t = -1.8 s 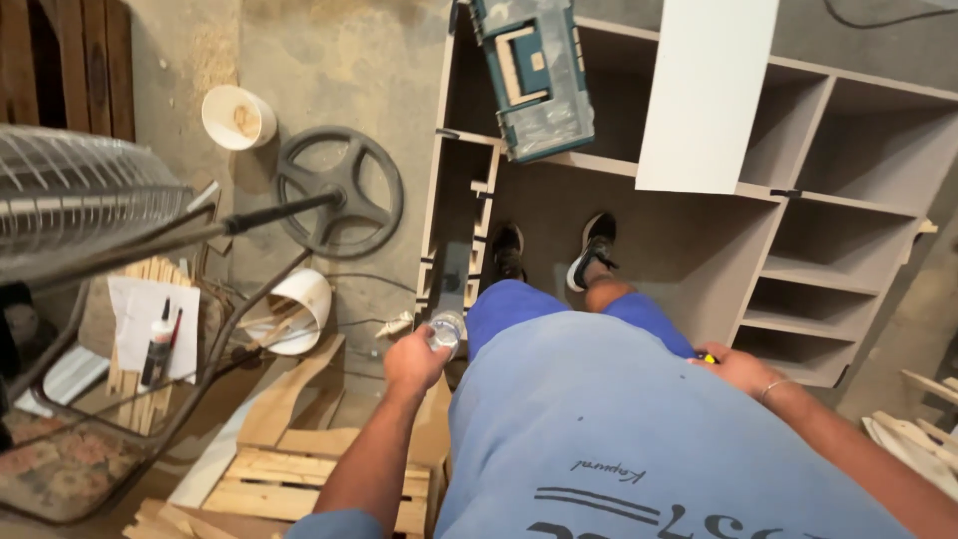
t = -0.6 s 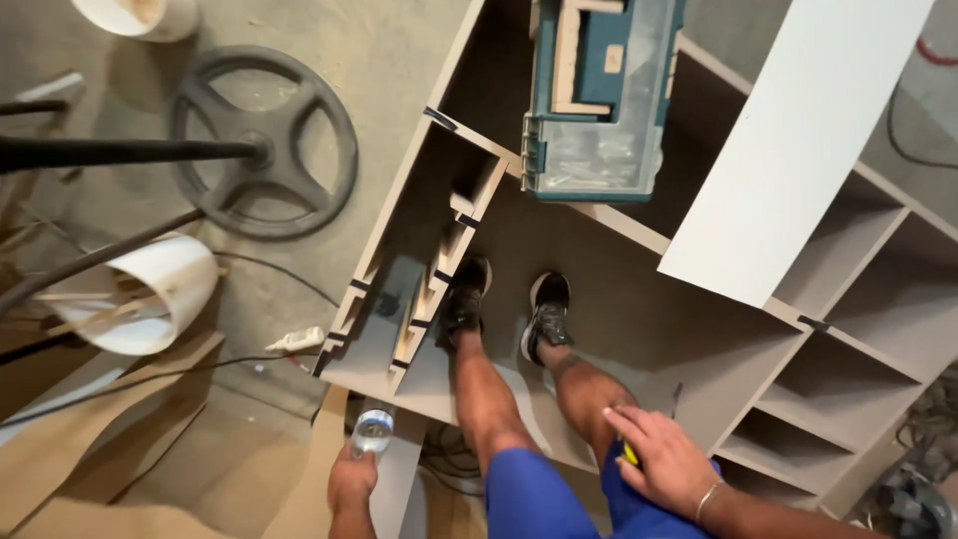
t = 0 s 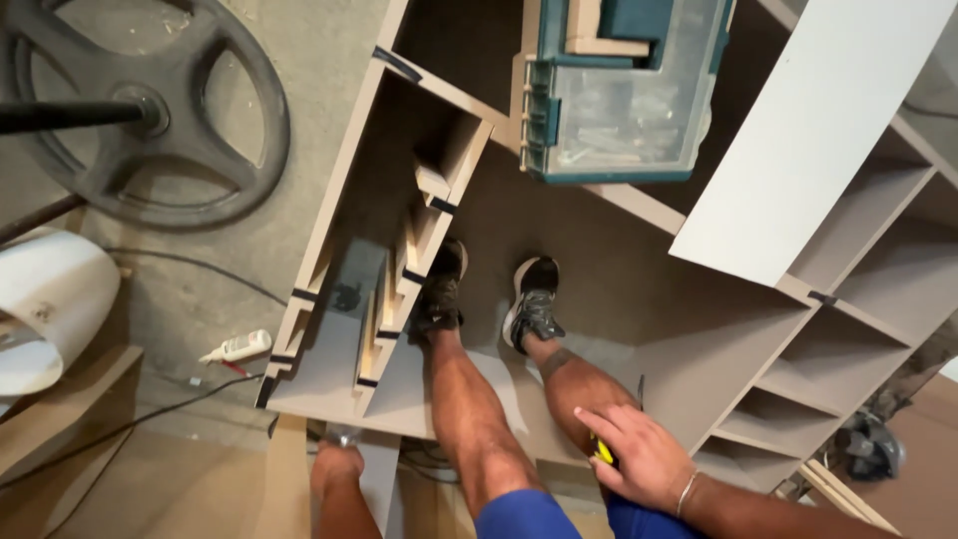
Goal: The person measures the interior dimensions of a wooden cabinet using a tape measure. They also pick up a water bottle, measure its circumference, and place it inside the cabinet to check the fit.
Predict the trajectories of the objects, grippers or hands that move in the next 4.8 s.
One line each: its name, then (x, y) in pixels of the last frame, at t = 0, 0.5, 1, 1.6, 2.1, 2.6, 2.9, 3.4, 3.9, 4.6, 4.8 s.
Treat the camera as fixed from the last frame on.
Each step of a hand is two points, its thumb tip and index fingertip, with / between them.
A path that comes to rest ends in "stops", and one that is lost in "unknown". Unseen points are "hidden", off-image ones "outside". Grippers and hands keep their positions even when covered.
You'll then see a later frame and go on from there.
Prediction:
yellow and black tape measure: (603, 449) (584, 444) (586, 445) (533, 369) (548, 402) (426, 279) (383, 259) (391, 243) stops
left hand: (350, 444)/(332, 450) (338, 470)/(333, 470) (422, 209)/(406, 169) (529, 349)/(528, 350) (517, 344)/(508, 319) (420, 291)/(419, 286) (383, 265)/(382, 264) (385, 251)/(392, 248) (390, 250)/(399, 250) stops
right hand: (595, 462)/(578, 413) (579, 460)/(557, 408) (579, 461)/(563, 411) (517, 386)/(521, 311) (523, 385)/(529, 394) (433, 243)/(443, 264) (440, 285)/(443, 286) (592, 501)/(583, 479) (579, 480)/(588, 470) stops

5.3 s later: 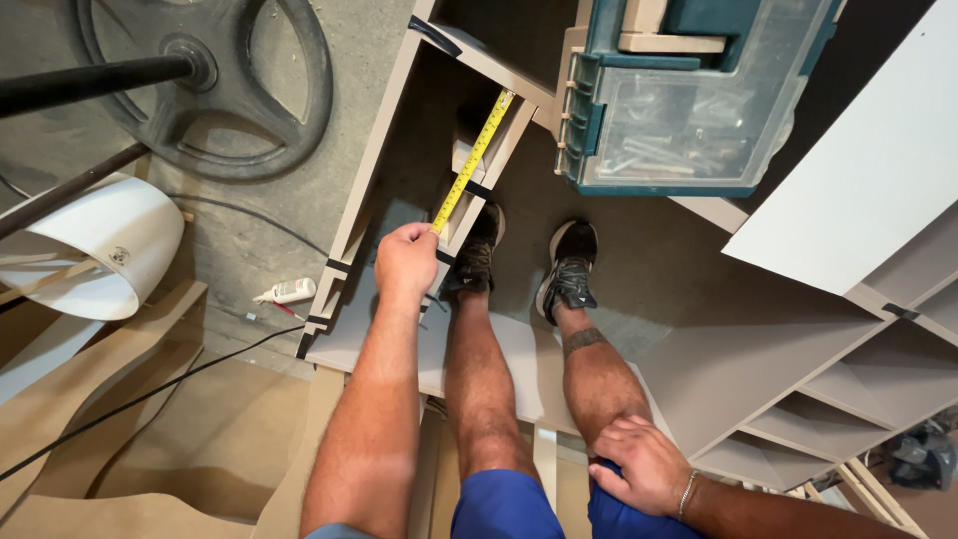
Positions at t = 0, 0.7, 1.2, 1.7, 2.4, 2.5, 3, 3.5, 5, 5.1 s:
yellow and black tape measure: (436, 229) (435, 229) (433, 228) (433, 228) (409, 255) (418, 304) (567, 450) (568, 452) hidden hidden
left hand: (430, 236)/(440, 232) (430, 236)/(440, 233) (429, 235)/(437, 232) (427, 234)/(437, 231) (413, 264)/(419, 259) (434, 312)/(436, 303) (551, 457)/(554, 447) (556, 446)/(548, 444) (535, 449)/(530, 441) (535, 449)/(531, 442)
right hand: (589, 467)/(602, 463) (590, 468)/(603, 463) (590, 467)/(603, 462) (590, 466)/(604, 463) (591, 467)/(607, 463) (591, 467)/(608, 463) (587, 465)/(601, 461) (581, 458)/(596, 454) (573, 454)/(589, 450) (573, 455)/(591, 452)

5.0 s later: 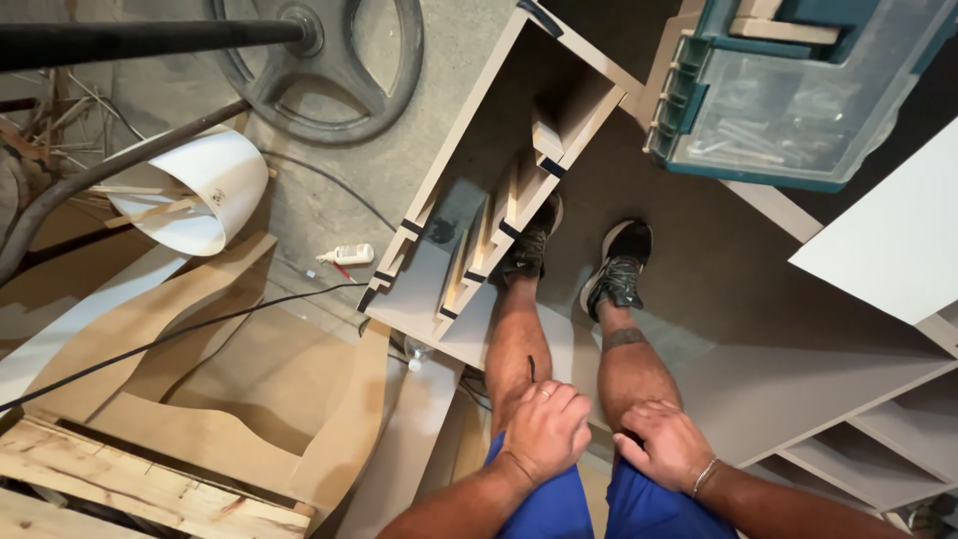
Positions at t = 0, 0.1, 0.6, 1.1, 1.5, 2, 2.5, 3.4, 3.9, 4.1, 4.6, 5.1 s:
yellow and black tape measure: hidden hidden (606, 428) (630, 427) (633, 430) (629, 429) (611, 426) (615, 425) (619, 424) (619, 423) (604, 396) (589, 371)
left hand: (584, 422)/(580, 412) (584, 422)/(581, 413) (585, 427)/(586, 411) (594, 415)/(598, 400) (595, 413)/(598, 401) (592, 427)/(598, 404) (592, 416)/(592, 404) (589, 413)/(589, 400) (589, 410)/(589, 398) (589, 409)/(589, 398) (584, 399)/(583, 394) (571, 351)/(569, 354)
right hand: (616, 438)/(632, 437) (615, 439)/(633, 439) (613, 437)/(619, 429) (623, 438)/(632, 429) (624, 439)/(633, 429) (626, 436)/(635, 432) (618, 435)/(633, 434) (622, 432)/(637, 432) (623, 432)/(636, 431) (624, 432)/(639, 432) (616, 420)/(626, 411) (569, 375)/(567, 338)

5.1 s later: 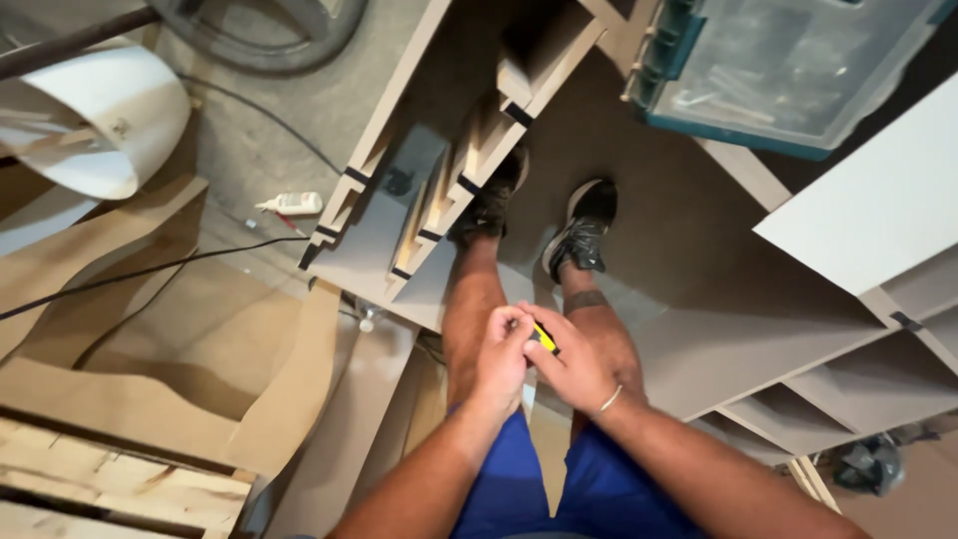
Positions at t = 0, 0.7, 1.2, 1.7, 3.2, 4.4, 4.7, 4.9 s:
yellow and black tape measure: (543, 338) (446, 338) (407, 322) (388, 309) (453, 333) (395, 339) stops
left hand: (526, 317)/(523, 319) (448, 343)/(435, 346) (404, 326)/(406, 324) (387, 313)/(390, 308) (466, 311)/(462, 300) (399, 320)/(399, 316) stops
right hand: (522, 344)/(522, 305) (591, 309)/(595, 288) (600, 236)/(610, 236) (572, 223)/(580, 215) (548, 152)/(553, 172) (571, 86)/(574, 102) (583, 72)/(584, 91) (590, 66)/(588, 88)

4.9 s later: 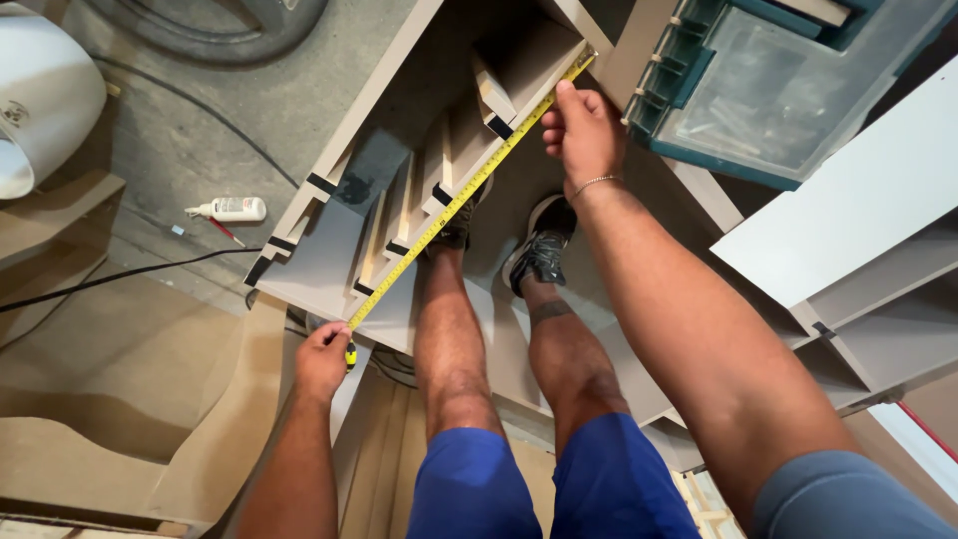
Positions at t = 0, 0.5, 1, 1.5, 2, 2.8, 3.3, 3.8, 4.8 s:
right hand: (561, 84)/(557, 106) (549, 114)/(592, 63) (562, 102)/(600, 50) (570, 104)/(600, 46) (581, 108)/(603, 46) (581, 112)/(602, 52) (580, 112)/(604, 53) (578, 115)/(601, 50) (563, 129)/(590, 68)

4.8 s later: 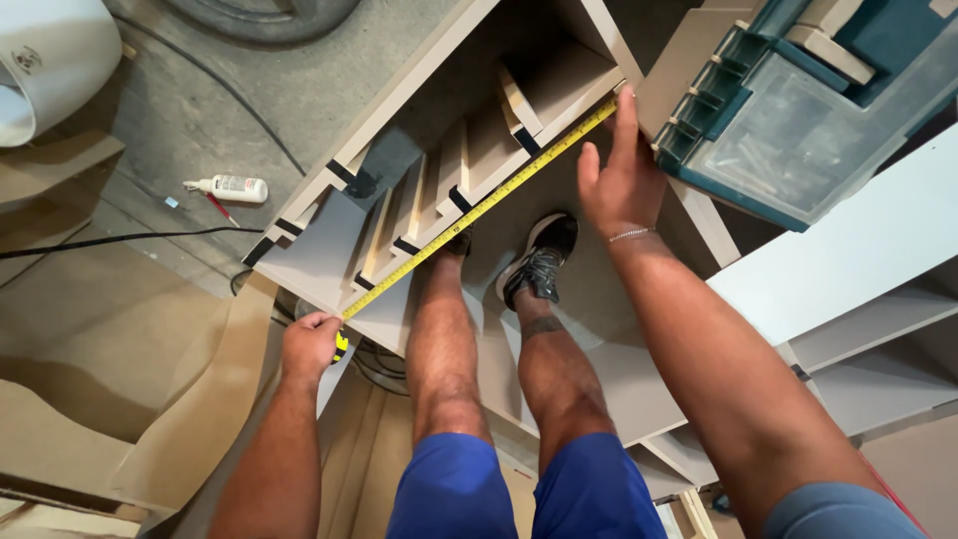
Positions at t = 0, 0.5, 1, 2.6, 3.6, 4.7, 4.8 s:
yellow and black tape measure: (340, 344) (345, 344) (345, 342) (340, 345) (348, 336) (347, 341) (360, 342)
right hand: (588, 147)/(625, 91) (598, 120)/(592, 130) (595, 114)/(594, 123) (605, 106)/(609, 112) unknown

